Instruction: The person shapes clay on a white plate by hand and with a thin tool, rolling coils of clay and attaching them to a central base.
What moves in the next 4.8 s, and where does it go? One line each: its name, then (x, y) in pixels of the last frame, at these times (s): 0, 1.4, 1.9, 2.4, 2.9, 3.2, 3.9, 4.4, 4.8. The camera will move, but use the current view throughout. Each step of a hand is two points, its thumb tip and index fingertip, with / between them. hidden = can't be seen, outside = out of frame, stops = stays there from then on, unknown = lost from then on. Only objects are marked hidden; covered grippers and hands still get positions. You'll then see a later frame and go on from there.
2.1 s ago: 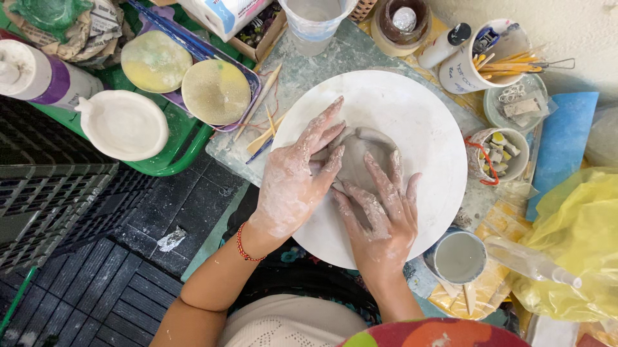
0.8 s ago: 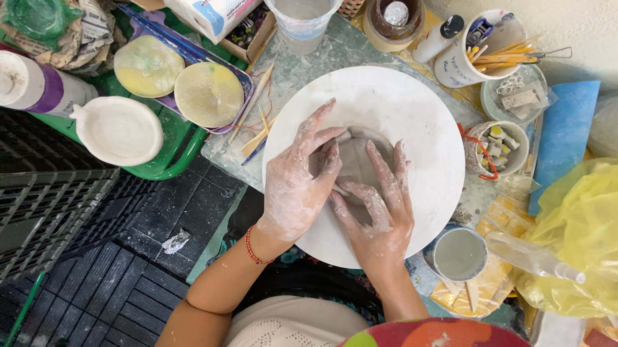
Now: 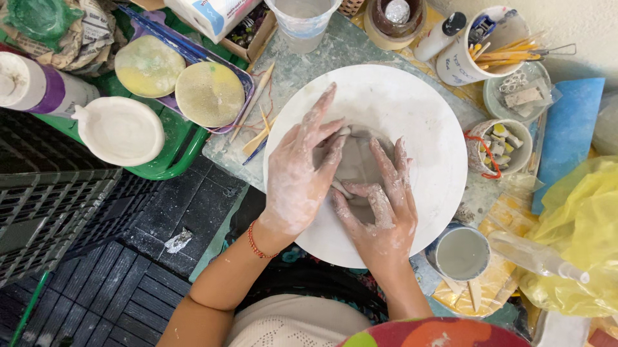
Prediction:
short clay coil: (379, 135) (384, 139) (378, 138) (382, 139) (384, 148) stops
long curved clay coil: (339, 185) (341, 188) (343, 195) (350, 194) (352, 196) (353, 197) (353, 192) (356, 207) (336, 197)
left hand: (342, 145)/(329, 93) (329, 186)/(333, 143) (331, 206)/(346, 183) (328, 202)/(349, 185) (351, 209)/(346, 187) (350, 210)/(349, 189) (347, 212)/(351, 192) (357, 220)/(359, 204) (358, 242)/(348, 156)
right hand: (337, 193)/(350, 189) (336, 192)/(357, 191) (359, 215)/(360, 197) (355, 210)/(374, 188) (379, 208)/(393, 186) (385, 209)/(395, 188) (437, 255)/(466, 235) (502, 310)/(517, 305) (502, 304)/(521, 298)

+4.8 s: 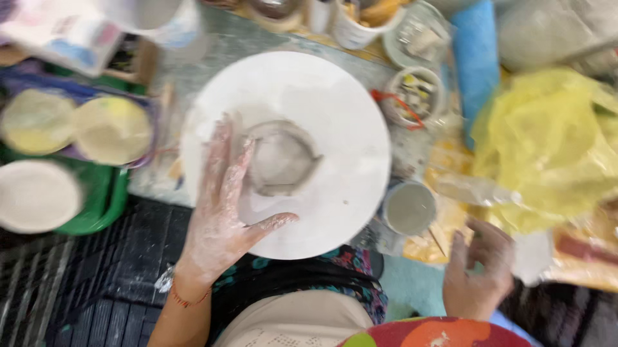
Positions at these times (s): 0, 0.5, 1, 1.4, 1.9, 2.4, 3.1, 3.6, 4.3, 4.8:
short clay coil: (296, 132) (296, 132) (296, 132) (296, 132) (296, 132) (296, 132) (296, 132) (296, 132) (296, 132) (282, 116)
long curved clay coil: (264, 189) (264, 189) (264, 189) (264, 189) (264, 189) (264, 189) (273, 183) (268, 178) (264, 176) (255, 182)
thin yellow needle tool: (183, 125) (183, 125) (183, 125) (146, 111) (335, 211) (387, 217) (430, 223) (375, 202) (351, 150) (308, 108)
left hand: (295, 220)/(253, 137) (169, 188)/(154, 175) (197, 132)/(169, 129) (156, 132)/(143, 128) (296, 221)/(299, 206) (347, 238)/(340, 224) (287, 198)/(253, 129) (273, 172)/(242, 113) (256, 159)/(225, 109) (242, 162)/(211, 118)
right hand: (456, 237)/(470, 226) (285, 207)/(298, 125) (278, 202)/(284, 116) (288, 181)/(304, 127) (364, 218)/(368, 209) (387, 224)/(375, 218) (437, 232)/(443, 226) (382, 219)/(383, 205) (357, 169)/(356, 153) (291, 128)/(310, 117)

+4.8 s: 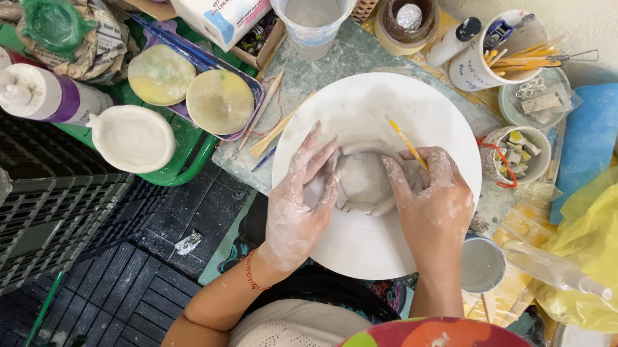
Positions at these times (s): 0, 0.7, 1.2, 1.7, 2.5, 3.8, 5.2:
short clay coil: (380, 147) (373, 147) (375, 144) (379, 135) (373, 125) stops
long curved clay coil: (348, 206) (343, 207) (343, 207) (343, 207) (349, 214) (353, 229) (362, 229)
thin yellow needle tool: (410, 147) (410, 139) (409, 146) (421, 140) (431, 184) (442, 166) (459, 172)
left hand: (333, 181)/(323, 136) (346, 168)/(343, 135) (347, 154)/(353, 130) (366, 129)/(363, 117) (377, 219)/(375, 172) (333, 184)/(324, 154) (338, 188)/(327, 151)
right hand: (388, 162)/(408, 156) (388, 165)/(408, 153) (395, 165)/(408, 153) (407, 153)/(415, 147) (408, 202)/(426, 176) (443, 158)/(447, 160) (462, 167)/(465, 169)

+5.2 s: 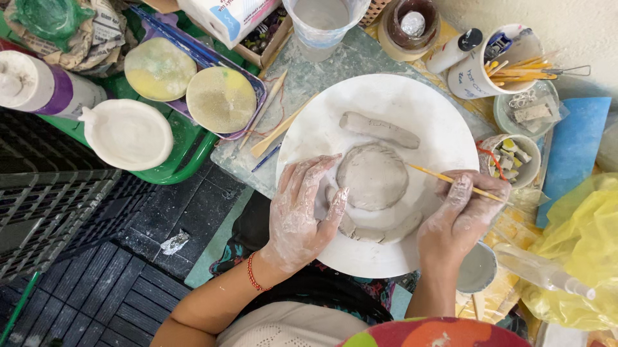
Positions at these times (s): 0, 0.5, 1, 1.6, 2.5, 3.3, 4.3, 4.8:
round white plate: (378, 175) (378, 175) (378, 175) (378, 175) (378, 175) (373, 191) (222, 184) (154, 170)
flat round clay base: (373, 176) (373, 176) (373, 176) (373, 176) (373, 176) (376, 195) (231, 187) (159, 174)
short clay coil: (380, 129) (380, 129) (380, 129) (380, 129) (380, 129) (339, 212) (187, 231) (114, 232)
long curved clay coil: (354, 233) (354, 233) (354, 233) (354, 233) (354, 233) (427, 186) (288, 142) (216, 114)
thin yellow needle tool: (458, 183) (469, 190) (452, 169) (459, 159) (459, 159) (352, 124) (159, 124) (57, 116)
left hand: (343, 195)/(334, 159) (316, 193)/(313, 178) (262, 151)/(255, 134) (260, 136)/(245, 126) (307, 148)/(308, 138) (301, 148)/(298, 111) (104, 162)/(87, 113) (7, 177)/outside
right hand: (459, 178)/(463, 180) (475, 193)/(486, 194) (456, 190)/(476, 179) (546, 255)/(572, 245) (523, 294)/(528, 301) (442, 277)/(471, 263) (391, 251)/(423, 219) (393, 225)/(408, 195)

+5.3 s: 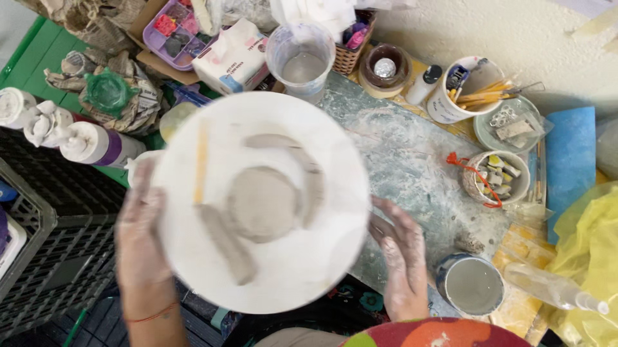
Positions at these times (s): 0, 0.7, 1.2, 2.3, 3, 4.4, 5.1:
round white plate: (261, 202) (378, 194) (381, 190) (386, 197) stops
flat round clay base: (263, 203) (381, 196) (390, 195) (393, 204) stops
short clay coil: (227, 243) (346, 226) (353, 224) (360, 231) stops
long curved clay coil: (305, 160) (417, 154) (426, 159) (438, 175) stops
thin yellow needle tool: (202, 162) (329, 155) (335, 152) (345, 159) stops
yellow double-ended modeling tool: hidden (291, 143) (283, 156) (337, 198) outside (540, 292) (518, 303)
left hand: (162, 192)/(148, 163) (292, 175)/(290, 152) (274, 192)/(265, 182) (315, 228)/(314, 215) (369, 234)/(366, 212) (447, 281)/(455, 257) (344, 207)/(342, 183)
right hand: (389, 242)/(394, 209) (426, 215)/(459, 177) (425, 197)/(457, 159) (395, 249)/(418, 208) outside (520, 275)/(534, 272) (533, 199)/(540, 203)

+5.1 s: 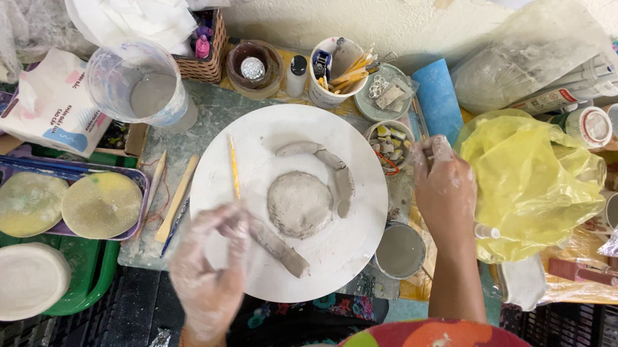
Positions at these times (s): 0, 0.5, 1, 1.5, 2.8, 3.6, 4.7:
yellow double-ended modeling tool: (430, 243) (424, 251) (382, 245) (314, 206) (311, 218) (315, 221) (372, 228)
left hand: (246, 231)/(234, 209) (219, 196)/(218, 167) (220, 208)/(216, 168) (225, 207)/(218, 168) (224, 201)/(217, 170) (226, 205)/(221, 172) (228, 200)/(223, 174)
right hand: (414, 151)/(420, 152) (422, 264)/(421, 252) (380, 246)/(387, 236) (318, 215)/(312, 202) (317, 223)/(312, 211) (330, 228)/(322, 216) (370, 227)/(382, 216)

